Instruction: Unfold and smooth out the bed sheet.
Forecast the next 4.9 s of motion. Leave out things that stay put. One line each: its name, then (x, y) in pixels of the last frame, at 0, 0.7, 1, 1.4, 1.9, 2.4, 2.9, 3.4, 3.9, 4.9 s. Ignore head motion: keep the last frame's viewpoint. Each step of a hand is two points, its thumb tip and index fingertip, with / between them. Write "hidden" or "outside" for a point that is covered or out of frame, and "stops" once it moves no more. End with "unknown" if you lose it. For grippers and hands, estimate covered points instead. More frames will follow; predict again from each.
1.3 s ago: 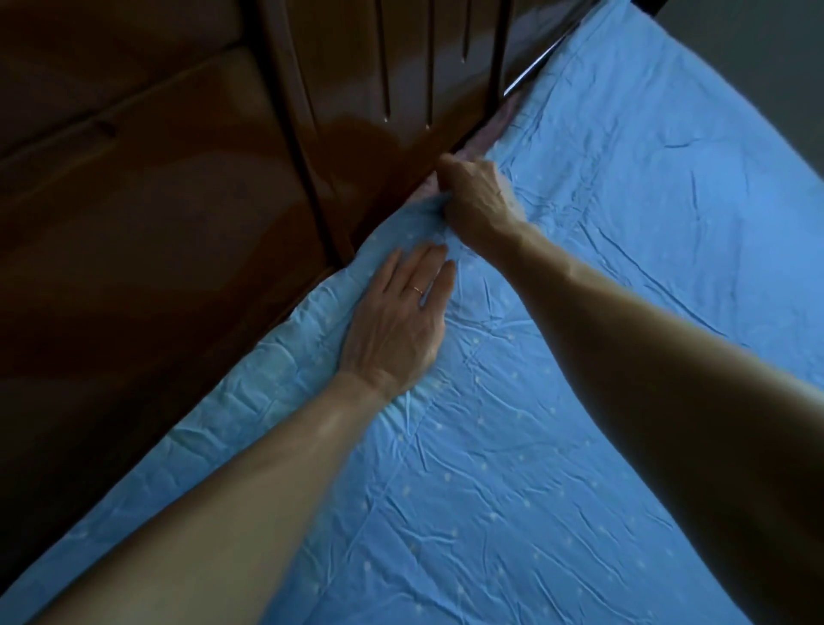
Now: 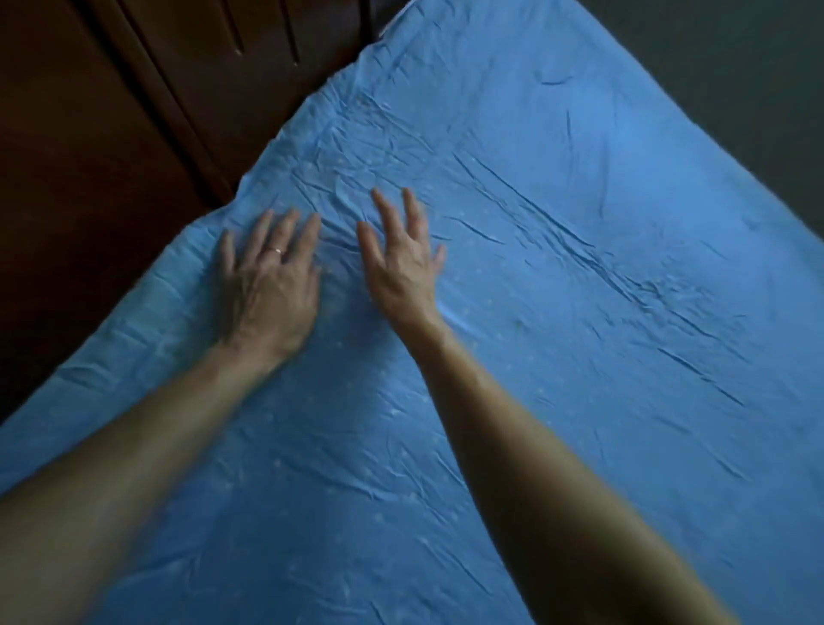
blue dotted bed sheet: (605, 348) (625, 544) outside outside outside outside outside outside outside outside
left hand: (319, 263)/(315, 217) (331, 593)/(328, 499) outside outside outside outside outside outside outside outside
right hand: (359, 227)/(373, 193) (360, 595)/(397, 522) outside outside outside outside outside outside outside outside

